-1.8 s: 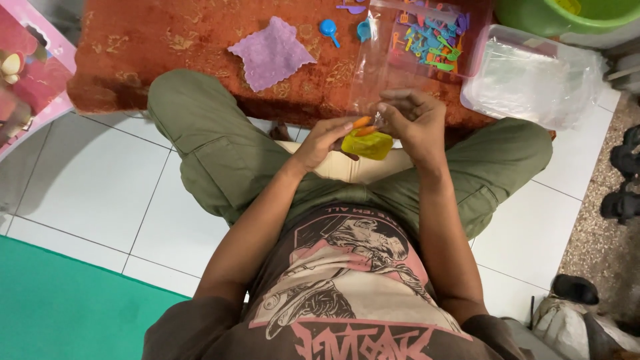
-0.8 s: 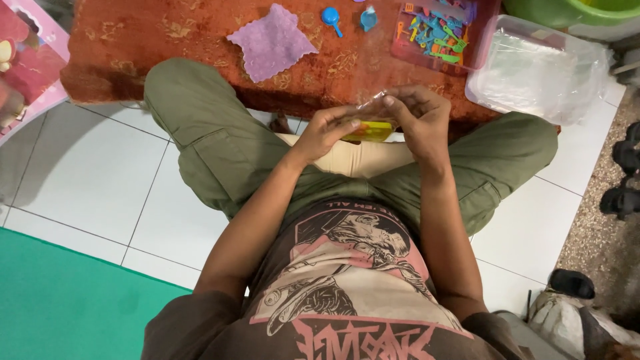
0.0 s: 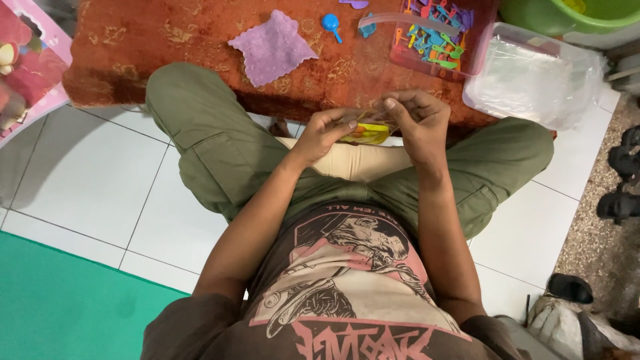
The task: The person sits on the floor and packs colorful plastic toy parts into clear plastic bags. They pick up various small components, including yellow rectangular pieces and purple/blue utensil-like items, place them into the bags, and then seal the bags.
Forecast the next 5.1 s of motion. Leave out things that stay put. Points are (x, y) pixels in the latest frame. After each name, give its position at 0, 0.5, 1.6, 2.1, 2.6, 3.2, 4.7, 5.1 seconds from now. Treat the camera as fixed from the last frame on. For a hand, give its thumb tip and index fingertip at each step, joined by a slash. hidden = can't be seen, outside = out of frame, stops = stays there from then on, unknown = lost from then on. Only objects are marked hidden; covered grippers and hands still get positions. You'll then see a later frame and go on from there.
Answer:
clear plastic bag: (382, 88) (382, 87) (386, 84) (385, 81) (380, 79) (382, 88) (302, 38) (309, 41)
yellow toy stove: (367, 133) (367, 132) (367, 130) (366, 127) (365, 126) (365, 130) (304, 71) (310, 81)
purple toy utensils: (354, 3) (354, 3) (354, 3) (354, 3) (354, 3) (354, 3) outside outside
left hand: (358, 121)/(365, 108) (358, 121)/(366, 108) (356, 125)/(366, 109) (357, 126)/(366, 113) (360, 133)/(369, 114) (362, 123)/(366, 112) (301, 48)/(308, 40) (301, 51)/(315, 48)
right hand: (387, 99)/(387, 93) (385, 100)/(386, 93) (393, 93)/(393, 89) (394, 93)/(391, 89) (391, 94)/(390, 91) (393, 90)/(391, 88) (350, 1)/outside outside

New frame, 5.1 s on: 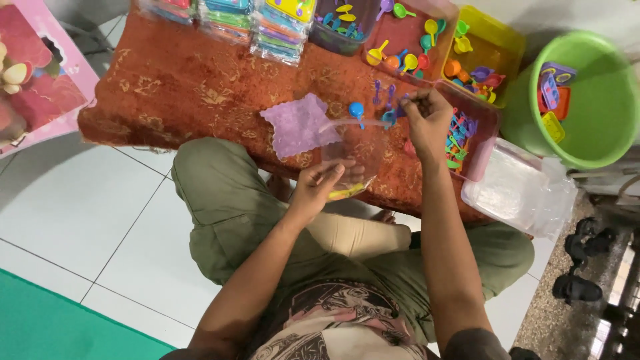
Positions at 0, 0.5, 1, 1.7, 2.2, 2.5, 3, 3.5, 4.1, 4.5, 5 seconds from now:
clear plastic bag: (352, 156) (366, 177) (386, 203) (407, 227) (416, 224) (412, 226) (425, 211) (475, 152) (509, 72) (483, 73) (468, 72)
yellow toy stove: (347, 191) (362, 221) (386, 258) (387, 266) (390, 273) (390, 267) (402, 253) (442, 196) (463, 120) (448, 120) (451, 122)
purple toy utensils: (392, 98) (446, 175) (400, 226) (440, 244) (448, 227) (436, 237) (438, 222) (496, 151) (509, 82) (474, 87) (478, 86)
left hand: (344, 165)/(355, 161) (358, 186)/(362, 177) (392, 220)/(390, 206) (399, 235)/(401, 228) (400, 241)/(406, 231) (403, 240)/(407, 229) (420, 227)/(423, 216) (468, 169)/(482, 147) (450, 129)/(460, 116) (442, 124)/(448, 116) (449, 120)/(455, 112)
right hand: (404, 102)/(408, 97) (455, 169)/(464, 159) (402, 217)/(399, 209) (452, 225)/(457, 223) (458, 205)/(465, 205) (438, 214)/(444, 213) (474, 197)/(491, 162) (519, 126)/(522, 112) (560, 58)/(562, 33) (500, 91)/(508, 67) (490, 97)/(520, 43)

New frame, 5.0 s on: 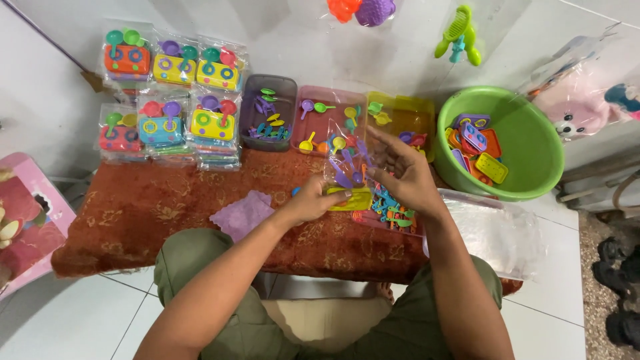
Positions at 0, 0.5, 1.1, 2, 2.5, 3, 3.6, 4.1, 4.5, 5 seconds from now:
clear plastic bag: (348, 155) (367, 170) (373, 160) (327, 134) (316, 145) (322, 133) (323, 129) (331, 123) (326, 126) (324, 133)
yellow toy stove: (349, 198) (350, 207) (349, 207) (343, 188) (339, 198) (340, 186) (341, 182) (342, 178) stops
purple toy utensils: (350, 167) (357, 181) (356, 181) (332, 152) (326, 169) (335, 158) (332, 152) (339, 156) stops
left hand: (352, 195)/(357, 186) (353, 198)/(356, 195) (354, 199)/(357, 194) (325, 156)/(331, 158) (315, 149)/(319, 146) (329, 165)/(324, 148) (323, 163)/(320, 152) (331, 169)/(327, 158) (338, 173)/(336, 163) (323, 159)/(325, 153)
right hand: (369, 171)/(369, 128) (360, 162)/(370, 154) (368, 163)/(373, 148) (353, 179)/(355, 167) (350, 186)/(346, 179) (353, 177)/(352, 165) (350, 176)/(351, 162) (352, 176)/(354, 169) (352, 175)/(352, 166) (345, 173)/(350, 170)

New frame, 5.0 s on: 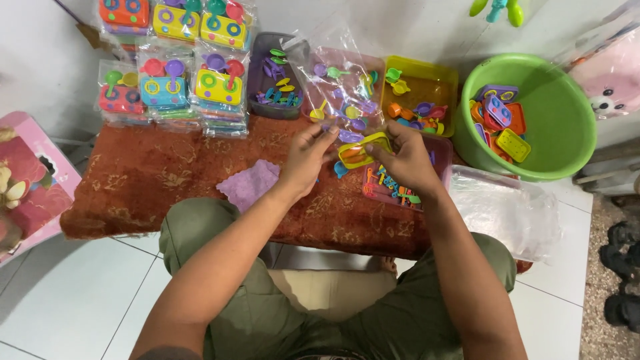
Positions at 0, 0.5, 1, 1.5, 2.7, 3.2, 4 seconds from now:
clear plastic bag: (340, 98) (340, 99) (331, 106) (327, 111) (328, 98) (327, 101) (378, 113)
yellow toy stove: (362, 151) (359, 158) (354, 164) (347, 167) (347, 161) (341, 157) (359, 171)
purple toy utensils: (353, 125) (350, 131) (346, 139) (340, 142) (342, 140) (339, 148) (356, 153)
left hand: (338, 127)/(340, 121) (328, 120)/(334, 128) (336, 117)/(335, 112) (334, 117)/(334, 116) (337, 123)/(333, 112) (341, 125)/(336, 119) (356, 165)/(353, 123)
right hand: (361, 144)/(366, 140) (359, 151)/(356, 139) (358, 160)/(360, 154) (354, 165)/(351, 156) (359, 157)/(364, 156) (344, 165)/(346, 151) (371, 130)/(373, 124)

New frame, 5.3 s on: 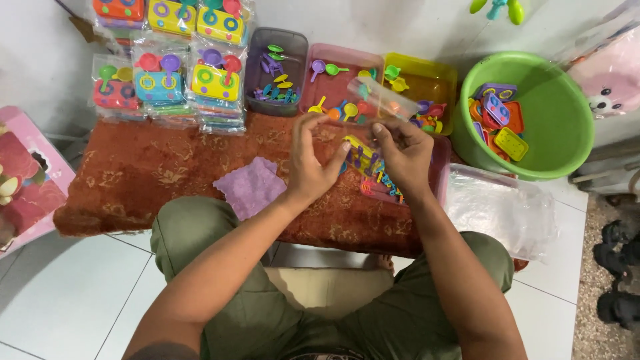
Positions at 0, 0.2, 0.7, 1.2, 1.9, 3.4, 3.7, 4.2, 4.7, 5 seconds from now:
clear plastic bag: (370, 125) (364, 133) (314, 111) (306, 120) (321, 133) (349, 159) (349, 163) (348, 164) stops
yellow toy stove: (362, 157) (354, 156) (316, 150) (307, 155) (318, 169) (340, 186) (340, 196) (338, 197) stops
teal toy pot: (337, 167) (337, 167) (337, 167) (349, 147) (368, 117) (381, 129) (382, 127) (372, 136) (368, 151) (365, 151)
left hand: (347, 142)/(327, 115) (369, 176)/(351, 127) (289, 110)/(300, 105) (283, 107)/(294, 106) (308, 114)/(315, 114) (356, 160)/(358, 151) stops
right hand: (376, 126)/(373, 123) (360, 143)/(364, 136) (344, 147)/(346, 138) (336, 170)/(333, 164) (347, 140)/(365, 117) (378, 131)/(381, 124) (381, 132)/(383, 123) (375, 136)/(376, 130) (377, 137)/(371, 133) (375, 139)/(370, 132)

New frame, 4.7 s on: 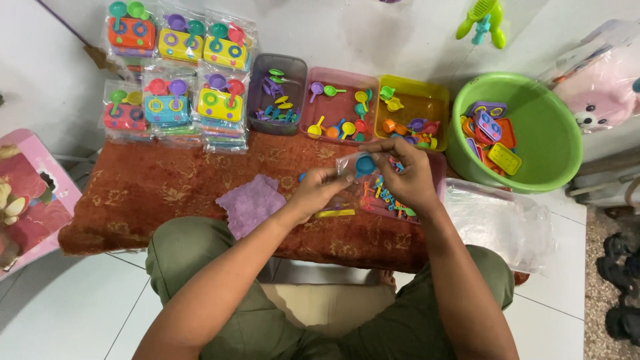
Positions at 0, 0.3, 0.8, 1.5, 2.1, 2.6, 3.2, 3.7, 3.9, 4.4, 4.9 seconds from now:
clear plastic bag: (346, 182) (345, 182) (345, 189) (344, 187) (345, 181) (348, 171) (294, 134) (272, 106) (284, 96) (287, 100) (335, 131)
yellow toy stove: (336, 213) (335, 212) (340, 212) (338, 212) (337, 207) (340, 195) (317, 163) (287, 161) (290, 163) (287, 162) (319, 185)
teal toy pot: (365, 165) (363, 165) (367, 163) (367, 159) (354, 189) (350, 188) (319, 149) (286, 135) (291, 140) (291, 138) (331, 164)
blue toy frying pan: (310, 186) (310, 186) (310, 186) (310, 186) (310, 186) (310, 186) (310, 186) (310, 186) (314, 186) (324, 187) (386, 133)
left hand: (356, 177)/(356, 174) (351, 177)/(354, 170) (350, 166)/(358, 169) (347, 170)/(350, 169) (345, 169)/(351, 162) (342, 196)/(345, 166) (318, 157)/(313, 138) (295, 138)/(292, 129) (293, 146)/(291, 139) (292, 143)/(291, 140) (324, 160)/(329, 161)
right hand: (374, 153)/(368, 148) (372, 155)/(367, 148) (374, 152)/(370, 147) (376, 150)/(374, 145) (371, 154)/(368, 152) (379, 151)/(376, 149) (377, 153)/(374, 144) (295, 193)/(288, 173) (294, 190)/(290, 178) (322, 191)/(315, 179) (389, 134)/(387, 127)

